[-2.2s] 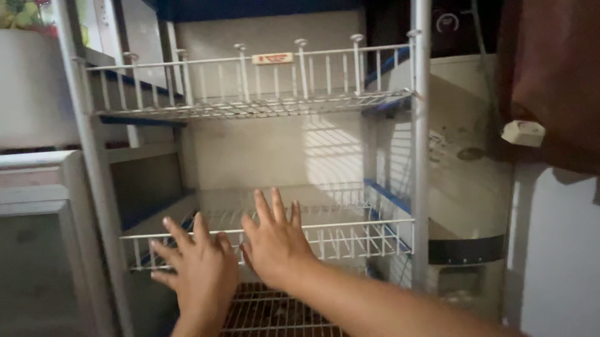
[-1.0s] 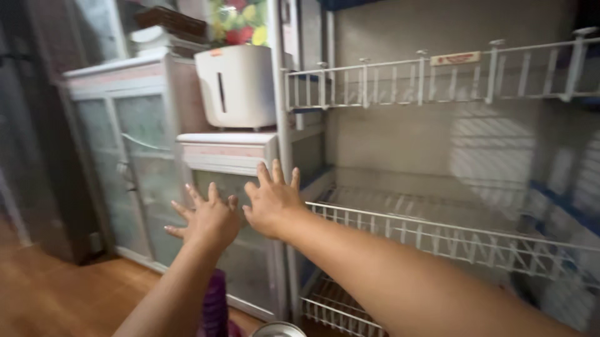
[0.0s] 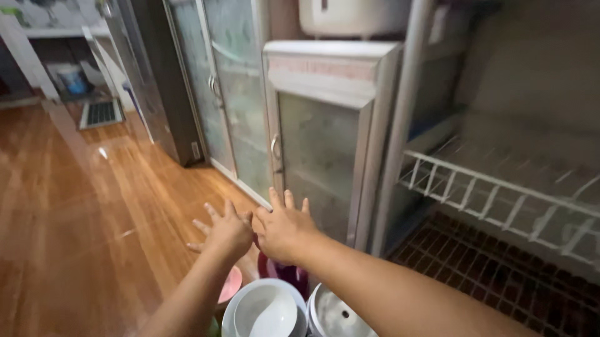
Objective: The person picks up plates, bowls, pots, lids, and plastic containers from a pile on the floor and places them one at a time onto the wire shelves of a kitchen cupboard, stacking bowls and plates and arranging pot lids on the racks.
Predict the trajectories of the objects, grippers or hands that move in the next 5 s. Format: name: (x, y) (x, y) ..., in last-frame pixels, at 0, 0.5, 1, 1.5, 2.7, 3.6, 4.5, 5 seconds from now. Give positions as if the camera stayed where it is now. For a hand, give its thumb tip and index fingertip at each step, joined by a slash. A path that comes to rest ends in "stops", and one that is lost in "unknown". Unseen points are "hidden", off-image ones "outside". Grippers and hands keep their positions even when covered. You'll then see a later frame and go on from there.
plain white bowl: (265, 312) (265, 312) (265, 312) (270, 319) (254, 91) outside outside outside
plain white bowl: hidden hidden hidden hidden (255, 136) outside outside outside
left hand: (251, 211)/(227, 199) (256, 276)/(234, 267) (260, 316)/(238, 307) outside (211, 126)/(212, 126) outside outside/(536, 7) (559, 4)/(545, 17)
right hand: (257, 235)/(257, 210) (263, 292)/(268, 273) (293, 313)/(293, 285) (300, 323)/(300, 309) (295, 104)/(293, 116) outside outside outside

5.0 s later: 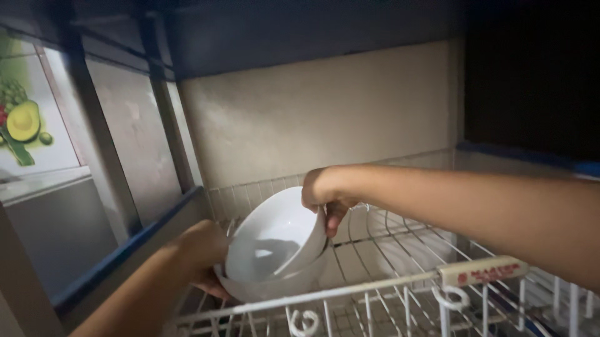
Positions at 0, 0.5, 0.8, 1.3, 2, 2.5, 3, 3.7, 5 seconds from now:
plain white bowl: (275, 235) (265, 199) (239, 191) (226, 190) (207, 228) (215, 234) (214, 233) (198, 206) (215, 224)
plain white bowl: (277, 286) (275, 246) (275, 246) (275, 246) (275, 246) (275, 246) (275, 246) (273, 250) (232, 198)
left hand: (242, 256)/(239, 266) (212, 207)/(218, 222) (210, 199)/(214, 201) (180, 191)/(204, 205) (140, 189)/(183, 205) (146, 187)/(174, 213) (196, 177)/(182, 198) (242, 240)/(234, 251) (198, 206)/(201, 206)
right hand: (317, 210)/(320, 219) (302, 174)/(301, 182) (260, 160)/(266, 168) (199, 148)/(220, 162) (172, 204)/(197, 170) (167, 204)/(198, 179) (212, 204)/(243, 192) (305, 219)/(309, 225) (205, 171)/(224, 151)

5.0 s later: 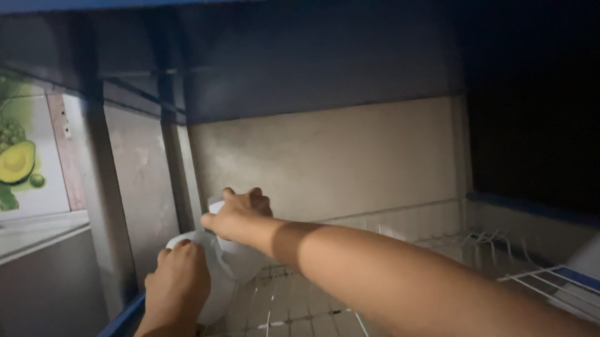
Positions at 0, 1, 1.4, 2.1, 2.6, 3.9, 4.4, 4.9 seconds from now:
plain white bowl: (214, 281) (198, 241) hidden hidden hidden hidden hidden hidden
plain white bowl: (240, 255) (219, 305) (220, 296) (188, 322) hidden hidden hidden hidden
left hand: (195, 260)/(198, 259) (187, 254)/(187, 255) (190, 240)/(191, 238) outside/(39, 322) outside outside outside outside
right hand: (207, 222)/(228, 199) (199, 264)/(219, 222) (209, 267)/(213, 217) outside/(24, 289) unknown

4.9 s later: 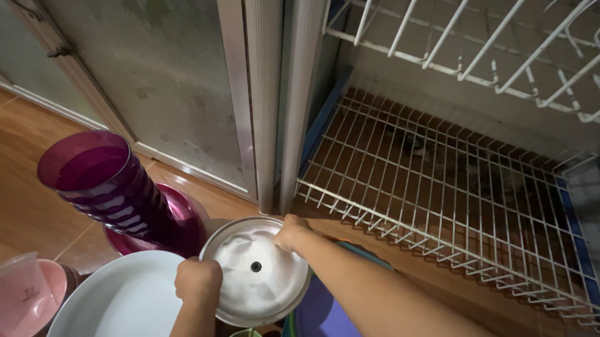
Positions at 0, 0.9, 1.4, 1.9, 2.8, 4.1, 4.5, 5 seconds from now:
metal pot lid: (256, 269) (316, 267) (333, 285) (326, 300) stops
glass pot lid: hidden (244, 269) (244, 269) (254, 271) (253, 274) (236, 222) (303, 248) (313, 269)
left hand: (208, 268)/(206, 265) (271, 258)/(264, 255) (289, 274)/(283, 272) (235, 246)/(218, 244) (213, 260)/(205, 257) (180, 211)/(176, 215) (256, 228)/(253, 228) (279, 256)/(277, 252)
right hand: (277, 243)/(286, 226) (338, 233)/(343, 226) (340, 244)/(345, 241) (271, 232)/(275, 227) (273, 233)/(274, 219) (255, 176)/(256, 174) (317, 201)/(324, 204) (332, 227)/(335, 226)

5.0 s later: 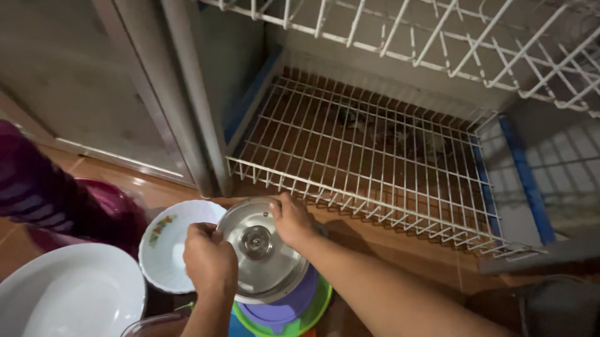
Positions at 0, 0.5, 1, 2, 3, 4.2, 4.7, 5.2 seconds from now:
glass pot lid: (256, 243) (253, 245) (262, 241) (282, 255) (275, 258) (275, 258) (275, 258) hidden
scalloped floral bowl: (176, 245) (176, 245) (176, 245) (176, 245) (191, 244) (178, 215) outside hidden
left hand: (217, 234)/(215, 230) (214, 219)/(207, 226) (222, 247)/(214, 226) (260, 277)/(252, 274) (156, 244)/(145, 240) (153, 210)/(140, 218) outside unknown
right hand: (272, 203)/(278, 202) (273, 192)/(283, 205) (253, 199)/(263, 198) (269, 243)/(275, 224) (225, 223)/(234, 219) (234, 196)/(245, 185) (192, 104)/(216, 98) unknown

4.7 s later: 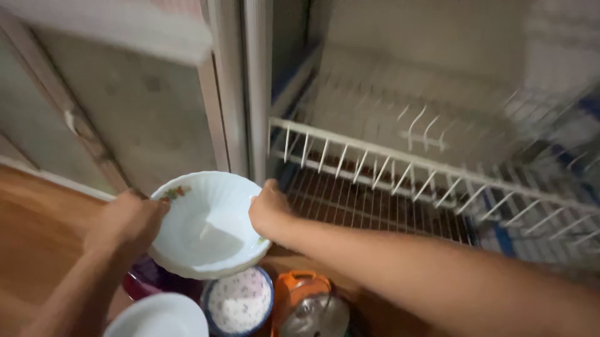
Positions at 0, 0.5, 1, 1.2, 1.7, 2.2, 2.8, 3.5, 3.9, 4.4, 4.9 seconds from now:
scalloped floral bowl: (209, 222) outside hidden outside outside outside outside outside outside outside outside
scalloped floral bowl: (212, 273) (189, 147) outside outside outside (449, 3) (446, 8) outside stops
left hand: (160, 207)/(151, 214) outside/(67, 21) outside outside outside outside outside outside outside outside outside
right hand: (254, 198)/(268, 191) (296, 15)/(299, 24) outside outside outside outside outside outside outside outside outside

